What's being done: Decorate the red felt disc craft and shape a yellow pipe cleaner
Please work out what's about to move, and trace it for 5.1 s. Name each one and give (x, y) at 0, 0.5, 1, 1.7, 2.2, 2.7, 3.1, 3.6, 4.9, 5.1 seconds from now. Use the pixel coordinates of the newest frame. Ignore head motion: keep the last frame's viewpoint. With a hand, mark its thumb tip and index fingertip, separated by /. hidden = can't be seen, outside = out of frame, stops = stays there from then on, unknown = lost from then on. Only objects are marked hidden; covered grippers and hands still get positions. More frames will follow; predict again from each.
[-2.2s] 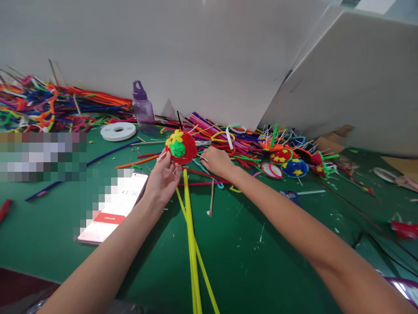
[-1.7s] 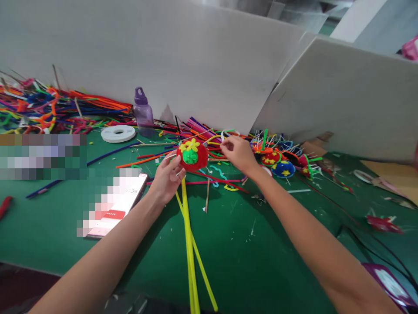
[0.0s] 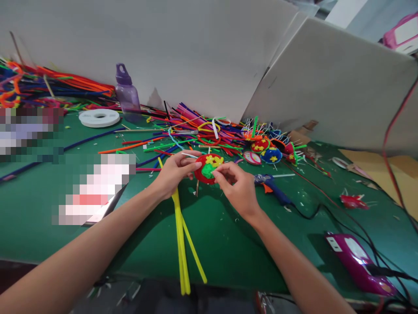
right hand: (215, 173)/(216, 175) (215, 173)/(216, 176) (223, 168)/(225, 174) (235, 161)/(237, 166) (258, 152)/(259, 168) (208, 181)/(212, 180) (211, 182)/(210, 186) (204, 196)/(200, 198) (211, 198)/(206, 201) (211, 200)/(209, 203)

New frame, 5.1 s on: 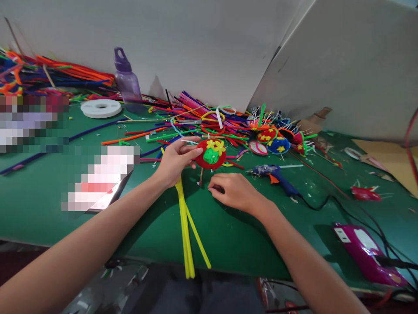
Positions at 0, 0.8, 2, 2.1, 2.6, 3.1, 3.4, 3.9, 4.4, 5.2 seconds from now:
right hand: (214, 189)/(212, 193) (211, 179)/(214, 182) (208, 185)/(209, 187) (208, 186)/(209, 188) (210, 186)/(212, 188) (209, 185)/(211, 188) (210, 187)/(215, 189) (213, 183)/(218, 192) (207, 187)/(206, 192) (205, 189)/(206, 193)

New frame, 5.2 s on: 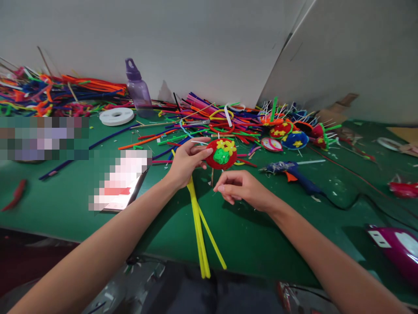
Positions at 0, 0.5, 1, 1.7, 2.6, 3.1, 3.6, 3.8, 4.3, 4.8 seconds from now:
red felt disc with yellow and green decorations: (222, 154) (222, 153) (221, 150) (223, 155) (229, 163) (230, 167) (230, 168) (231, 167) (232, 163) (227, 150)
left hand: (216, 151)/(211, 140) (215, 150)/(211, 139) (213, 147)/(209, 137) (218, 151)/(214, 146) (223, 161)/(221, 153) (224, 162)/(223, 157) (226, 164)/(223, 160) (226, 163)/(223, 160) (224, 163)/(221, 163) (219, 151)/(214, 150)
right hand: (217, 188)/(218, 192) (221, 182)/(221, 191) (226, 169)/(234, 175) (238, 156)/(238, 153) (245, 153)/(242, 158) (268, 138)/(264, 148) (241, 157)/(237, 159) (242, 156)/(239, 164) (249, 148)/(242, 152) (248, 148)/(246, 156)

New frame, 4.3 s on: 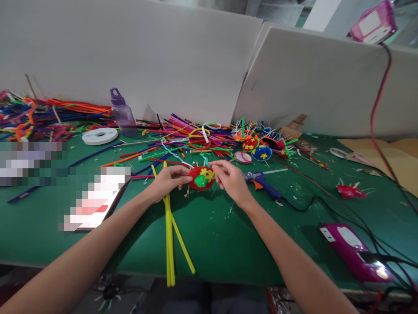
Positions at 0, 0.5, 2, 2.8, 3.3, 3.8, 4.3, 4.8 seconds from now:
red felt disc with yellow and green decorations: (202, 178) (196, 167) (203, 175) (203, 174) (202, 178) (200, 178) (201, 182) (201, 186)
left hand: (194, 179)/(193, 178) (188, 168)/(185, 168) (186, 164)/(188, 161) (192, 174)/(189, 155) (174, 163)/(176, 154) (156, 161)/(163, 157) (143, 162)/(159, 161) (170, 175)/(168, 170)
right hand: (214, 165)/(210, 168) (213, 165)/(213, 172) (212, 165)/(214, 176) (220, 165)/(217, 169) (224, 173)/(215, 171) (216, 184)/(208, 183) (210, 191)/(203, 190) (207, 192)/(199, 190)

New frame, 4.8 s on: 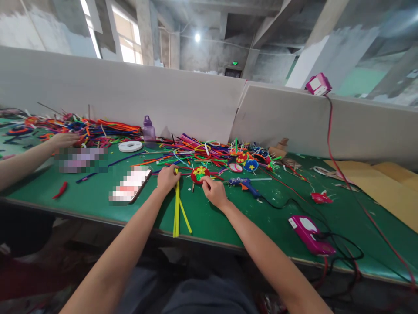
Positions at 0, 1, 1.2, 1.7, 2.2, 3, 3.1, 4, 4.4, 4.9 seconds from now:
yellow pipe cleaner: (178, 202) (178, 190) (185, 187) (170, 193) (172, 203) (186, 190) (197, 179) (234, 186) (243, 191) (246, 202)
left hand: (180, 173)/(180, 169) (177, 161)/(173, 157) (177, 163)/(175, 158) (186, 170)/(187, 162) (193, 174)/(193, 166) (178, 162)/(177, 155) (179, 163)/(177, 157) (195, 172)/(192, 169) (196, 174)/(194, 171) (184, 161)/(181, 156)
right hand: (205, 182)/(199, 182) (202, 183)/(197, 183) (202, 183)/(197, 182) (192, 190)/(183, 179) (186, 195)/(179, 190) (192, 179)/(188, 179) (193, 177)/(187, 177) (207, 170)/(206, 183) (202, 173)/(204, 185) (213, 169)/(206, 177)

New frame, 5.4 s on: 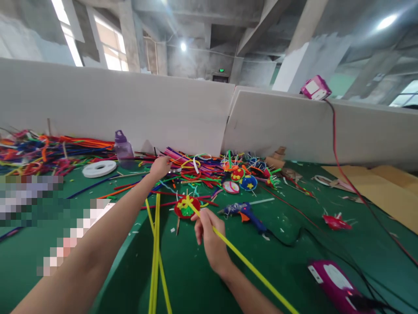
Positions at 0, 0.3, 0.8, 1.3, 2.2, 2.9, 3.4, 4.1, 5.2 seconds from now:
yellow pipe cleaner: (238, 254) (224, 238) (241, 253) (262, 258) (186, 190) (212, 154) (247, 174) (245, 188) (245, 200)
thin wooden stick: (129, 175) (140, 169) (169, 137) (153, 247) (159, 208) (156, 207) (156, 209) (161, 211) (161, 217)
orange-handled scissors: hidden hidden hidden hidden hidden (190, 140) (196, 156) (197, 169) hidden
left hand: (174, 164)/(174, 162) (171, 158)/(173, 158) (167, 144)/(172, 138) (165, 202)/(173, 189) (160, 197)/(167, 191) (156, 194)/(163, 190) (157, 197)/(165, 193) (164, 200)/(172, 197) (165, 202)/(174, 199)
right hand: (203, 209)/(193, 223) (201, 208)/(190, 222) (211, 209)/(200, 215) (223, 190)/(213, 190) (188, 173)/(184, 169) (188, 149)/(188, 150) (199, 160)/(202, 165) (194, 177)/(199, 180) (197, 179)/(206, 184)

